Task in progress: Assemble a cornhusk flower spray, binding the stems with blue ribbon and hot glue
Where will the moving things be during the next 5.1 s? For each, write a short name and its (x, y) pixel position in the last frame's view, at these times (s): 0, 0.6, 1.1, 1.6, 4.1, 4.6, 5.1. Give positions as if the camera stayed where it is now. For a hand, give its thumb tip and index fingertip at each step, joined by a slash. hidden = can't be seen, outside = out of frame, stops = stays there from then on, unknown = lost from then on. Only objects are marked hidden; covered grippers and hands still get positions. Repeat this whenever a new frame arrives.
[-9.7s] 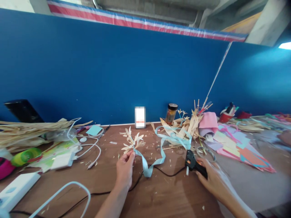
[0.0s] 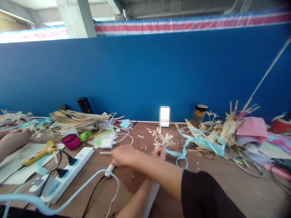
cornhusk flower spray: (162, 140) (165, 141) (166, 141) (168, 140) (196, 158) (181, 145) (165, 140)
white glue gun: (110, 168) (119, 155) (117, 140) (147, 115) hidden (274, 125) (240, 156)
light blue ribbon: (181, 157) (183, 158) (184, 158) (200, 140) (201, 174) (195, 167) (186, 162)
left hand: (162, 147)/(161, 145) (167, 149)/(167, 149) (167, 149)/(168, 149) (167, 150)/(167, 153) (192, 165)/(195, 169) (180, 154)/(180, 157) (169, 151)/(169, 152)
right hand: (111, 164)/(116, 160) (102, 175)/(108, 169) (110, 156)/(111, 154) (144, 125)/(146, 121) unknown

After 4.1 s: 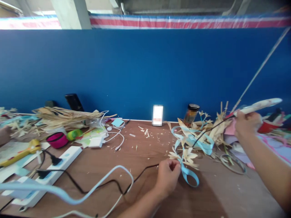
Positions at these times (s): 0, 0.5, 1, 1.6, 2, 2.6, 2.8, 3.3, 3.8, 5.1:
cornhusk flower spray: (184, 157) (171, 144) (155, 140) (158, 140) (158, 140) (154, 137) (151, 135) (157, 138) (155, 139) (162, 146)
white glue gun: hidden (259, 126) (226, 155) (242, 167) (240, 168) stops
light blue ribbon: (188, 173) (183, 167) (175, 162) (176, 163) (177, 164) (175, 163) (169, 166) (170, 163) (162, 158) (184, 152)
left hand: (180, 165)/(183, 168) (168, 154)/(169, 156) (158, 151)/(158, 152) (160, 151)/(160, 154) (161, 151)/(160, 154) (158, 149)/(158, 150) (155, 146)/(155, 147) (158, 150)/(159, 151) (158, 149)/(158, 149) (163, 155)/(163, 155)

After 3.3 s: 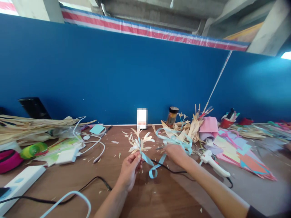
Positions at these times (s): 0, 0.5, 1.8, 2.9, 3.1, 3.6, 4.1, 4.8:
cornhusk flower spray: (140, 143) (138, 145) (145, 150) (149, 149) (151, 148) (149, 150) stops
light blue ribbon: (153, 168) (146, 164) (166, 154) stops
left hand: (141, 155)/(143, 156) (141, 155)/(142, 154) (146, 159)/(147, 160) (148, 163)/(151, 156) (150, 165)/(153, 155) (134, 152)/(134, 150) (147, 158)/(149, 157) (148, 159)/(150, 159)
right hand: (167, 150)/(166, 151) (148, 153)/(144, 152) (145, 158)/(144, 161) (149, 157)/(147, 159) (150, 155)/(149, 158) (148, 158)/(147, 162) stops

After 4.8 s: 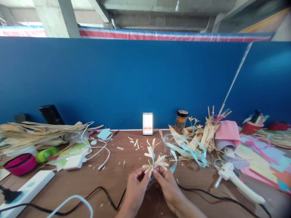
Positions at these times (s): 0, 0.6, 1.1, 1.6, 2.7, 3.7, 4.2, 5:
cornhusk flower spray: (154, 160) (151, 162) (148, 164) (149, 163) (152, 162) (158, 158) (155, 158) (152, 158)
left hand: (153, 171)/(155, 170) (142, 163)/(144, 160) (147, 161)/(148, 166) (148, 160)/(149, 166) (148, 160)/(149, 158) (157, 167)/(160, 164) (154, 170)/(158, 169) (153, 171)/(154, 170)
right hand: (152, 169)/(152, 175) (151, 173)/(152, 179) (150, 175)/(153, 184) (150, 174)/(153, 183) (152, 171)/(153, 179) (156, 165)/(155, 170) (154, 167)/(153, 173) (154, 168)/(149, 171)

